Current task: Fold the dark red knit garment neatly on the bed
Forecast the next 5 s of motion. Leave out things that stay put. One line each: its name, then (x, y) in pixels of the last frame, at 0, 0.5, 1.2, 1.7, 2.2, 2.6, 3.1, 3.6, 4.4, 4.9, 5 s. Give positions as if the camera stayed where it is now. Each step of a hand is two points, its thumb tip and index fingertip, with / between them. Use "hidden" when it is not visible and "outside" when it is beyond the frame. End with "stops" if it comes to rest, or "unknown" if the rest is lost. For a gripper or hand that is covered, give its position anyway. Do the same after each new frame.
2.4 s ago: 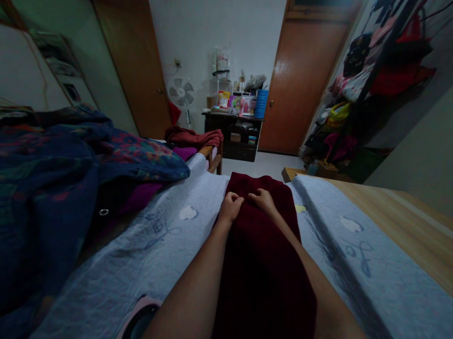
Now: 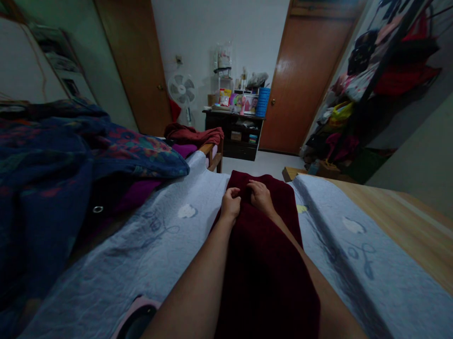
dark red knit garment: (259, 251) (260, 250) (259, 252) (259, 251) (261, 254) (262, 260) (261, 274) outside outside outside outside
left hand: (239, 199)/(240, 189) (242, 203)/(240, 186) (237, 206)/(246, 199) (248, 208)/(245, 200) (246, 207)/(245, 198) (249, 205)/(246, 198) (235, 227)/(248, 211) outside/(273, 301) outside/(251, 331) outside outside
right hand: (253, 193)/(246, 186) (247, 198)/(240, 189) (252, 199)/(246, 194) (266, 209)/(264, 210) (272, 230)/(272, 228) (281, 281)/(268, 259) outside/(316, 299) outside outside outside outside

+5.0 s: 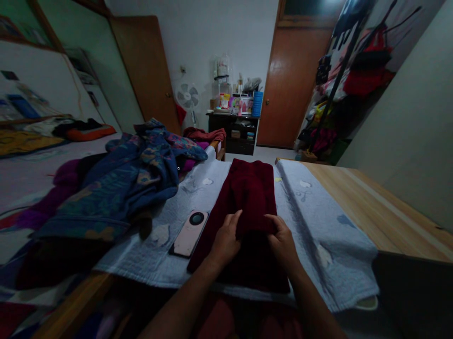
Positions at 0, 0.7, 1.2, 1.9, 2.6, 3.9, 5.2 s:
left hand: (240, 236)/(244, 210) (238, 243)/(240, 225) (242, 219)/(239, 210) (241, 221)/(240, 208) (228, 233)/(233, 218) (230, 217)/(225, 208) (225, 217)/(229, 204)
right hand: (270, 236)/(262, 216) (267, 247)/(255, 238) (251, 218)/(246, 206) (259, 217)/(261, 206) (256, 232)/(255, 219) (239, 197)/(240, 189) (237, 231)/(237, 217)

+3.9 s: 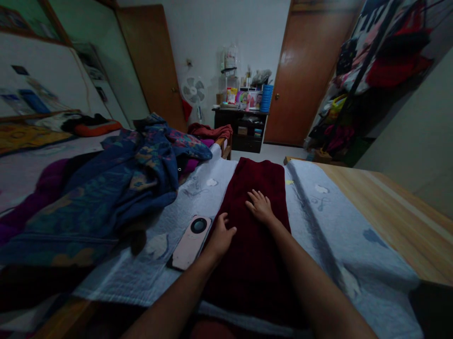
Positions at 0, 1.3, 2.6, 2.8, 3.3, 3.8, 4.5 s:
left hand: (236, 226)/(231, 215) (230, 227)/(235, 211) (252, 218)/(250, 203) (250, 219)/(249, 203) (246, 211)/(246, 197) (248, 190)/(247, 181) (246, 183)/(237, 178)
right hand: (246, 202)/(247, 193) (244, 244)/(244, 227) (247, 188)/(245, 180) (246, 189)/(247, 182) (248, 192)/(249, 183) (253, 193)/(250, 184) (266, 187)/(267, 184)

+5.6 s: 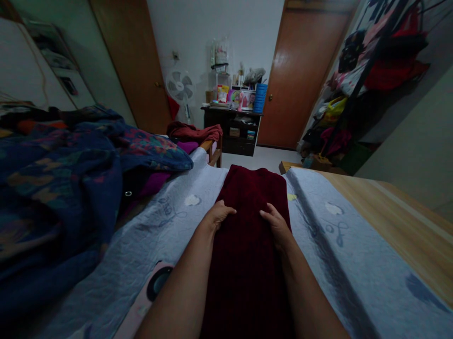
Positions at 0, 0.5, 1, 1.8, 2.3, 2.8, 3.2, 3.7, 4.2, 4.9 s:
left hand: (238, 212)/(237, 203) (244, 215)/(244, 202) (241, 215)/(241, 205) (229, 199)/(227, 196) (255, 210)/(250, 196) (253, 212)/(254, 199) (252, 209)/(251, 196) (228, 197)/(223, 182) (231, 202)/(225, 188) (237, 198)/(230, 189)
right hand: (260, 212)/(259, 203) (258, 217)/(254, 208) (261, 210)/(257, 207) (264, 213)/(267, 209) (267, 214)/(267, 205) (261, 216)/(256, 202) (259, 218)/(257, 205) (238, 196)/(235, 186) (235, 198)/(238, 189) (247, 183)/(241, 173)

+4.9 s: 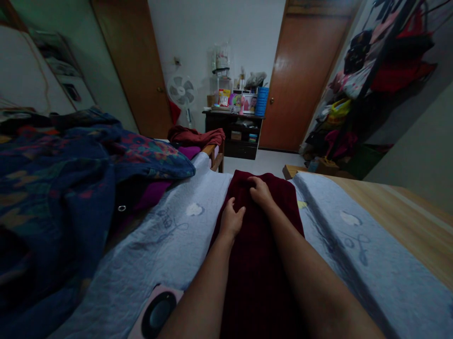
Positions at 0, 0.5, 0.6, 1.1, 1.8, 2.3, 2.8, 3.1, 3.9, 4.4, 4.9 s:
left hand: (243, 207)/(235, 197) (239, 206)/(237, 197) (240, 208)/(238, 195) (251, 211)/(245, 204) (251, 213)/(251, 201) (260, 218)/(250, 204) (261, 218)/(249, 204) unknown
right hand: (253, 190)/(247, 180) (245, 188)/(242, 190) (245, 188)/(242, 189) (246, 190)/(248, 182) (252, 190)/(248, 184) (248, 193)/(249, 187) (253, 195)/(252, 191) (255, 192)/(252, 191) (254, 189)/(252, 188) (254, 185)/(248, 178) (234, 194)/(235, 185)

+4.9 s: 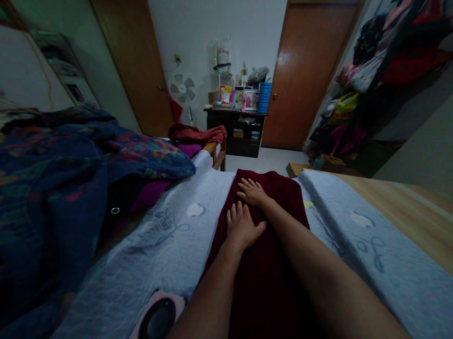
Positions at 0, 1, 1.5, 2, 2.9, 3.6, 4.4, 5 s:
left hand: (264, 222)/(246, 205) (251, 208)/(244, 194) (252, 208)/(250, 201) unknown
right hand: (237, 194)/(237, 184) (255, 190)/(261, 197) (256, 194)/(258, 192) (255, 192)/(257, 189) (260, 194)/(254, 189) (261, 193)/(255, 188) (255, 194)/(255, 186) (255, 195)/(260, 189)

